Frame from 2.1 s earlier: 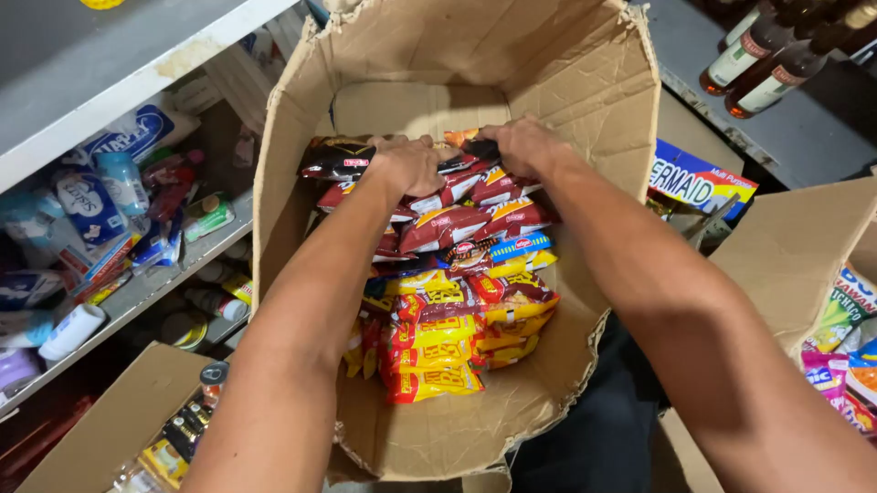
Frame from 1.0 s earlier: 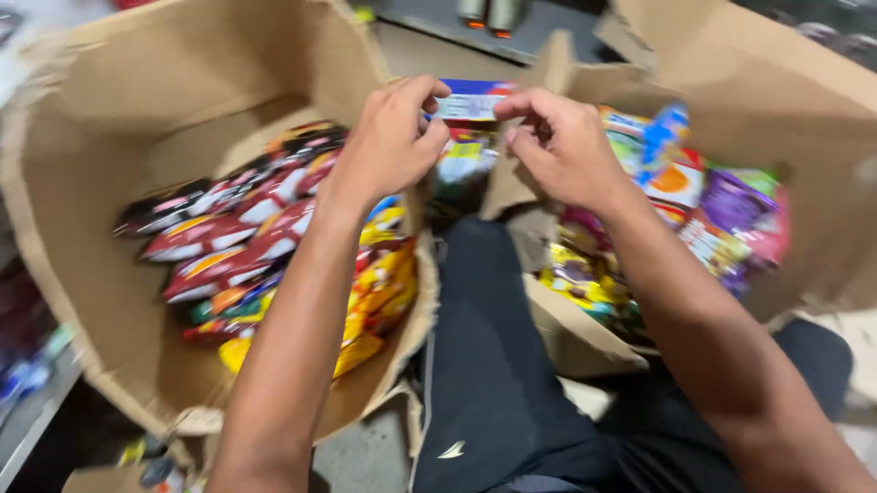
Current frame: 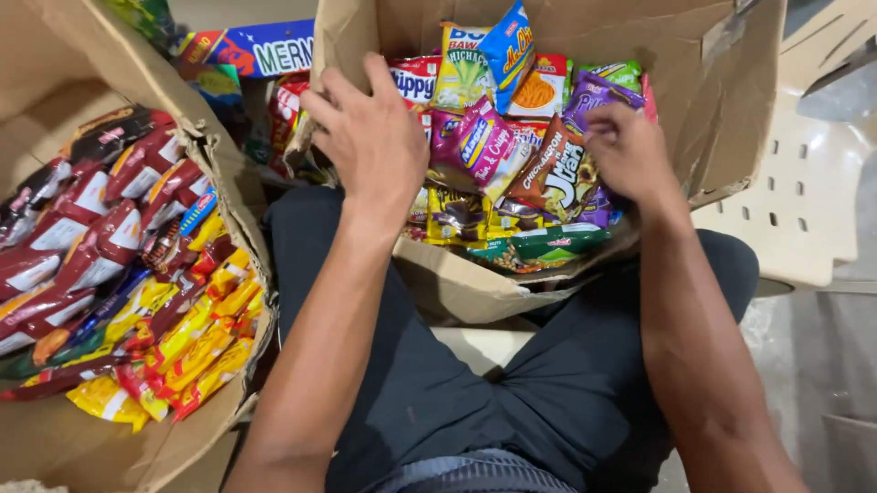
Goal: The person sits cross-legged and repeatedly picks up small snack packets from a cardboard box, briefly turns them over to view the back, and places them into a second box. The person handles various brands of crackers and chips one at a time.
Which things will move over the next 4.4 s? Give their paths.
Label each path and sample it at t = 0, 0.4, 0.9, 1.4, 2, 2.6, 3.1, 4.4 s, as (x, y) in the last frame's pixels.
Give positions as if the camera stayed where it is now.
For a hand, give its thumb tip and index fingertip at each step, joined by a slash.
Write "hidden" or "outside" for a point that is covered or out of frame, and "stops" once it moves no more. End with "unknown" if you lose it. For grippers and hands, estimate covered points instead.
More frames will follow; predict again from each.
pink Magic Thin & Crispy cracker packet: (482, 148) (501, 155) (483, 155) (550, 108) (513, 180) (485, 198) (474, 216) (458, 238)
pink Magic Thin & Crispy cracker packet: hidden hidden hidden (459, 146) (459, 146) (459, 146) (459, 146) (469, 161)
red and white Rinbee snack packet: (528, 136) (528, 136) (528, 136) (528, 136) (528, 136) (528, 136) (528, 136) (612, 120)
left hand: (401, 114)/(369, 67) (481, 153)/(461, 119) (490, 171)/(447, 166) (518, 136)/(501, 87) (505, 189)/(494, 156) (474, 200)/(471, 175) (463, 217)/(460, 189) (474, 178)/(429, 142)
right hand: (592, 134)/(589, 117) (533, 155)/(537, 119) (503, 185)/(522, 135) (546, 132)/(565, 87) (510, 205)/(514, 161) (542, 205)/(522, 176) (546, 155)/(562, 135) (627, 125)/(633, 83)

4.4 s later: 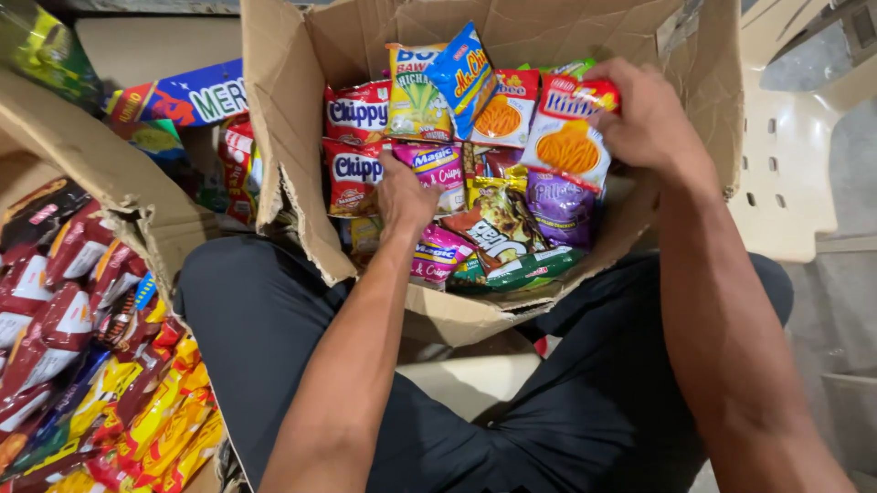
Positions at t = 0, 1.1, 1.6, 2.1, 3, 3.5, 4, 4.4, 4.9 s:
pink Magic Thin & Crispy cracker packet: (438, 256) (438, 256) (438, 256) (441, 188) (426, 147) (439, 147) (496, 108) (544, 75) (511, 77)
pink Magic Thin & Crispy cracker packet: (433, 174) (417, 131) (441, 179) (456, 130) (342, 45) (342, 71) stops
red and white Rinbee snack packet: (571, 130) (507, 129) (486, 153) (486, 153) (486, 153) (476, 168) (582, 63) (574, 41) (581, 51)
brown Mang Juan chicharron packet: (496, 225) (496, 225) (469, 224) (500, 183) (397, 47) (409, 62) stops
yellow Pillows snack packet: (490, 226) (490, 226) (490, 226) (490, 226) (490, 226) (490, 226) (490, 226) (490, 226) (487, 197)
yellow Pillows snack packet: (435, 227) (435, 227) (435, 227) (435, 227) (435, 227) (435, 227) (435, 227) (435, 227) (430, 207)
left hand: (442, 189)/(390, 157) (394, 130)/(375, 123) (433, 244)/(413, 193) (438, 196)/(418, 163) (372, 99)/(349, 56) (418, 141)/(427, 124) unknown
right hand: (592, 119)/(593, 74) (533, 122)/(522, 86) (479, 247)/(465, 202) (499, 185)/(502, 114) (422, 23)/(444, 3) (501, 184)/(518, 144) (600, 71)/(610, 36) (586, 62)/(600, 10) (482, 190)/(476, 157)

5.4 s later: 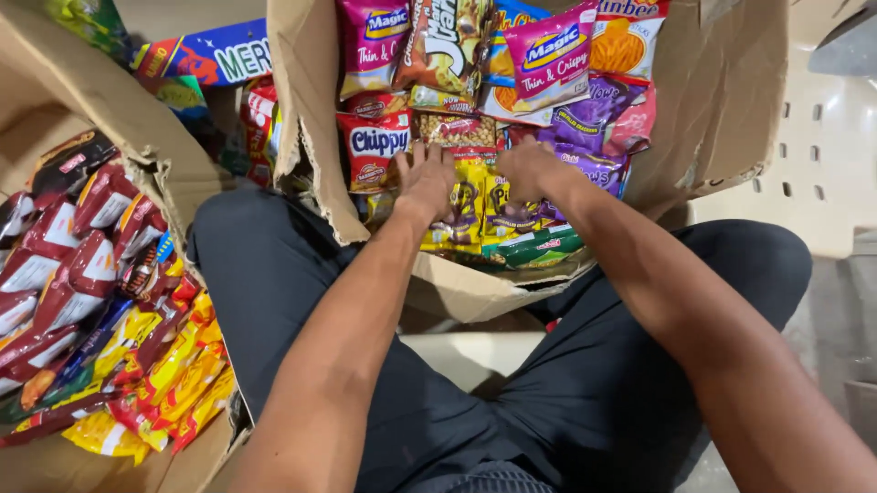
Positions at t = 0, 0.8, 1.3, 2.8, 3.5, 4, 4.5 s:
yellow Pillows snack packet: (514, 203) (546, 154) (608, 134) (574, 95) (583, 127) (633, 145) (635, 146)
yellow Pillows snack packet: (462, 203) (477, 147) (503, 126) (390, 186) (470, 167) (463, 208) (449, 209)
left hand: (447, 214)/(445, 158) (447, 129)/(469, 98) (484, 98)/(478, 82) (379, 83)/(373, 68) (452, 97)/(446, 89) (490, 178)/(479, 145) (571, 194)/(545, 139)
right hand: (513, 215)/(503, 178) (551, 165)/(561, 105) (624, 143)/(636, 101) (589, 82)/(599, 30) (595, 120)/(605, 77) (641, 141)/(653, 101) (643, 142)/(657, 110)

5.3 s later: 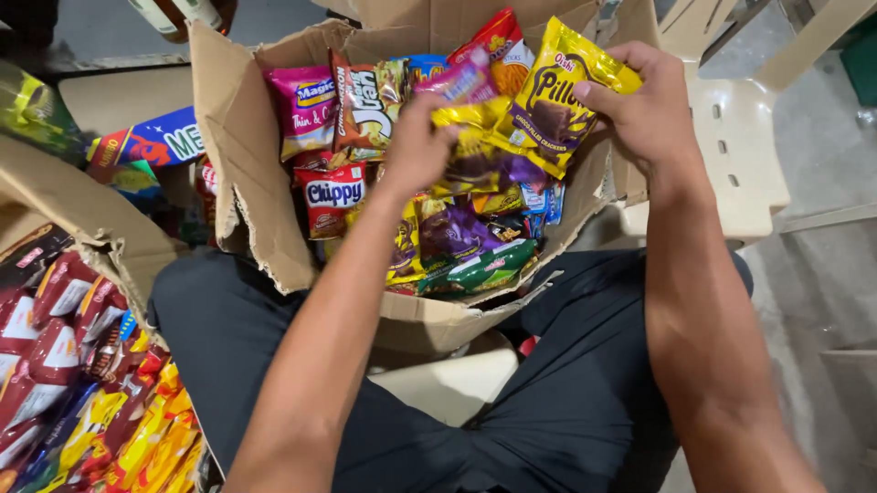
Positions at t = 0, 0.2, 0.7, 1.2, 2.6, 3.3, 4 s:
yellow Pillows snack packet: (562, 99) (546, 111) (481, 165) (316, 171) (19, 283) (57, 271) (19, 270)
yellow Pillows snack packet: (473, 148) (436, 162) (418, 253) (387, 321) stops
left hand: (454, 128)/(444, 107) (411, 137)/(399, 119) (424, 203)/(423, 165) (280, 234)/(276, 171) outside (12, 290)/(21, 289) outside
right hand: (576, 89)/(590, 70) (561, 97)/(577, 71) (488, 151)/(490, 129) (334, 159)/(294, 54) (44, 282)/(3, 269) (95, 292)/(14, 263) (102, 251)/(67, 227)

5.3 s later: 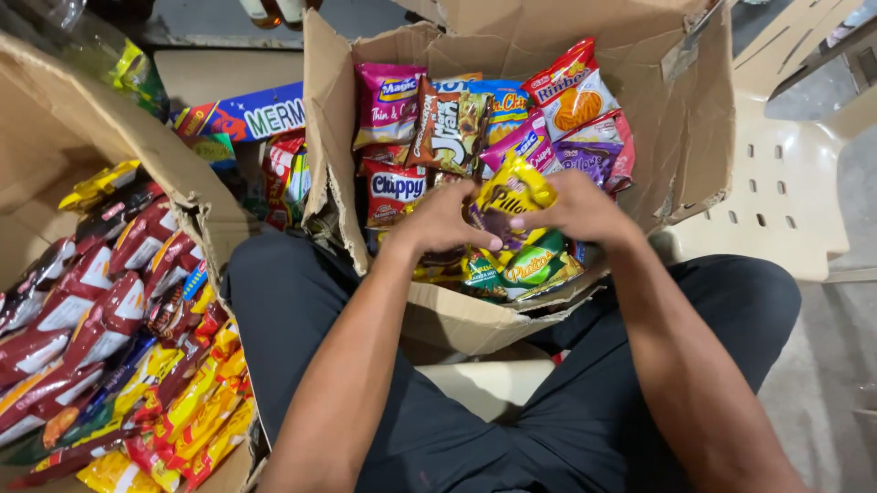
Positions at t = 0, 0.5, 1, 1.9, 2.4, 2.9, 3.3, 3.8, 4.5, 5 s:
yellow Pillows snack packet: (511, 203) (533, 178) (514, 165) (517, 148) (486, 144) (476, 137) (460, 135) (475, 128) (499, 152) (452, 150)
left hand: (493, 244)/(482, 202) (509, 201)/(494, 167) (481, 171)/(484, 147) (498, 160)/(485, 107) (474, 166)/(434, 70) (478, 156)/(434, 72) (456, 141)/(419, 71) (448, 143)/(426, 76) (471, 157)/(461, 90) (425, 152)/(413, 84)
right hand: (516, 231)/(516, 213) (539, 188)/(534, 173) (558, 167)/(538, 123) (581, 186)/(532, 140) (563, 220)/(548, 146) (557, 215)/(552, 144) (475, 245)/(490, 209) (496, 238)/(503, 196) (506, 211)/(514, 136) (475, 205)/(484, 119)

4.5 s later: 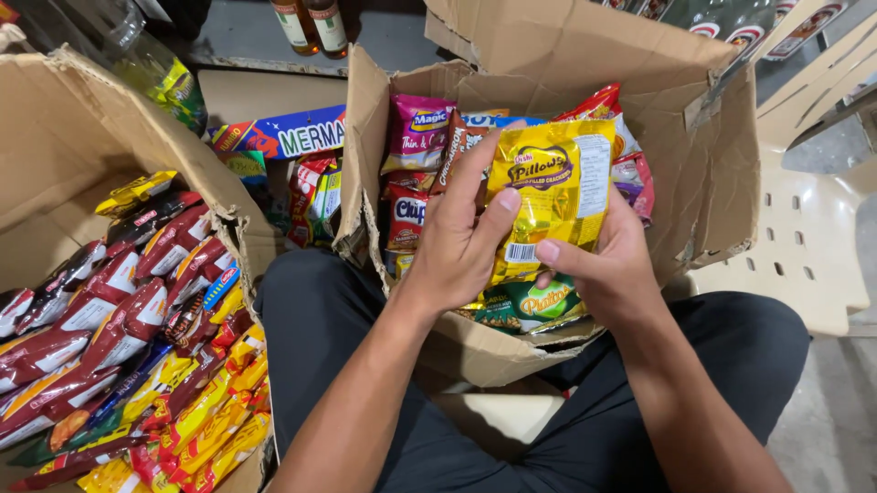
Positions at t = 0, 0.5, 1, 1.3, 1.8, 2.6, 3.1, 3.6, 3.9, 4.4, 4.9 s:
yellow Pillows snack packet: (548, 196) (521, 192) (187, 277) outside (51, 475) (42, 249) (69, 248) (106, 239) (103, 241) (65, 270) (65, 270)
left hand: (512, 195)/(506, 130) (473, 190)/(467, 125) (159, 273)/(93, 175) outside outside/(49, 474) (17, 271)/(19, 249) (44, 258)/(49, 246) (107, 249)/(97, 236) (100, 248)/(82, 232) (257, 163)/(256, 134) (474, 224)/(476, 200)
right hand: (541, 249)/(549, 175) (515, 243)/(526, 159) (284, 313)/(275, 191) (146, 373)/(132, 292) (111, 470)/(79, 430) (88, 230)/(59, 223) (103, 238)/(80, 220) (129, 227)/(125, 213) (158, 236)/(158, 218) (266, 195)/(241, 169) (491, 249)/(481, 237)

